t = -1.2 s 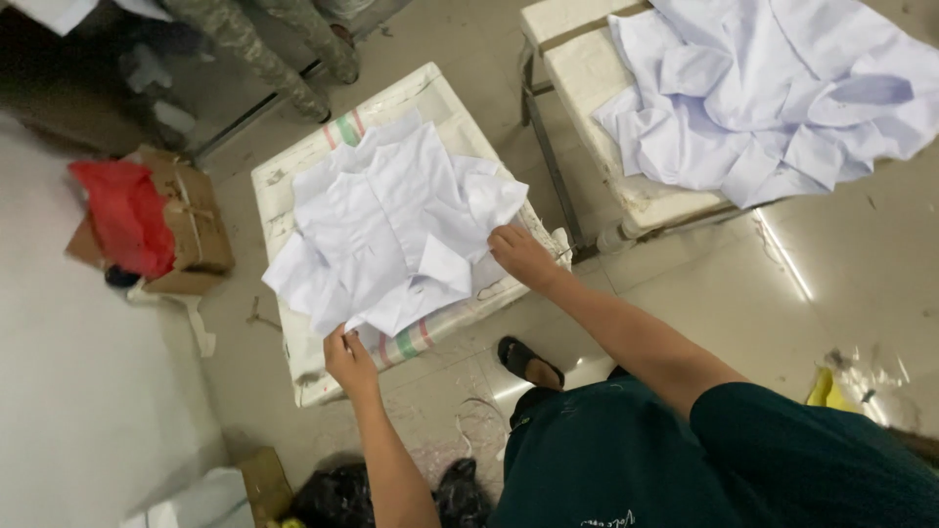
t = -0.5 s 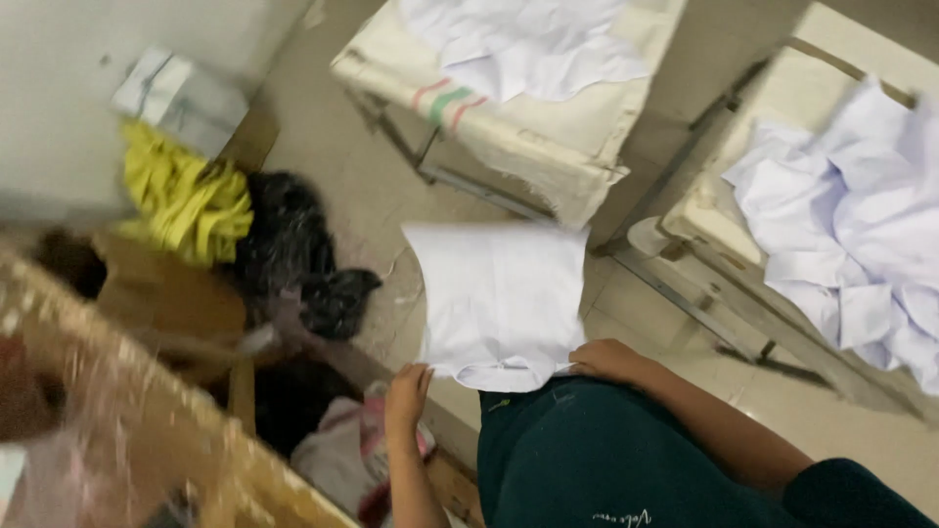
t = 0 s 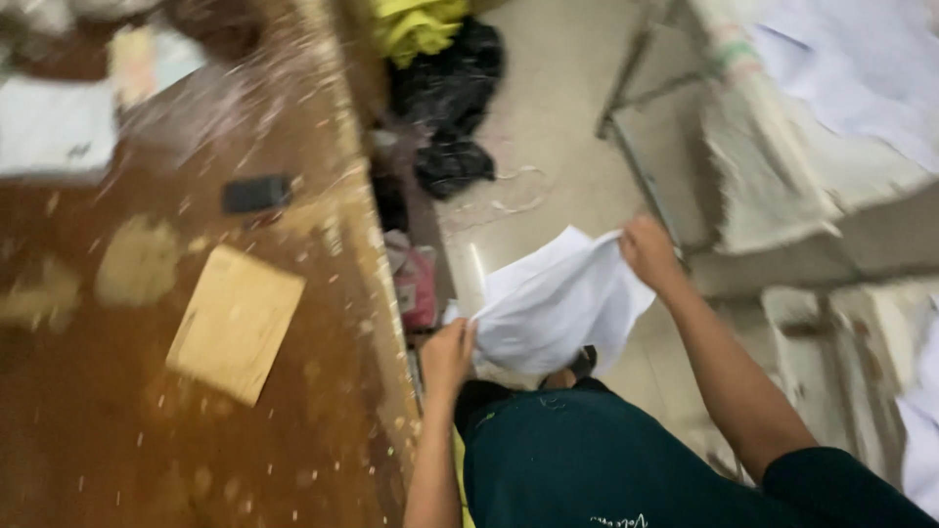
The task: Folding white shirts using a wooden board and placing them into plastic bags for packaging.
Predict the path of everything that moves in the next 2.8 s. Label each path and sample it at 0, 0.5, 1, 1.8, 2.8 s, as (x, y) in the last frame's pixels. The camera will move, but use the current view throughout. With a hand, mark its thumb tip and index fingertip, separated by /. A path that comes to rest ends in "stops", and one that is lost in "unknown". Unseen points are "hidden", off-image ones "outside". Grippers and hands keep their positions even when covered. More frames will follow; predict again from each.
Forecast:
white short-sleeved shirt: (555, 305) (297, 331) (297, 450) (292, 416) (282, 448)
wooden folding board: (236, 324) (236, 324) (236, 324) (236, 324) (128, 378)
left hand: (473, 326)/(468, 332) (365, 469)/(378, 468) outside (302, 499)/(285, 518) (341, 523)/outside
right hand: (619, 240)/(621, 237) (201, 407)/(196, 404) (311, 423)/(292, 405) (237, 325)/(210, 317) (92, 371)/(87, 366)

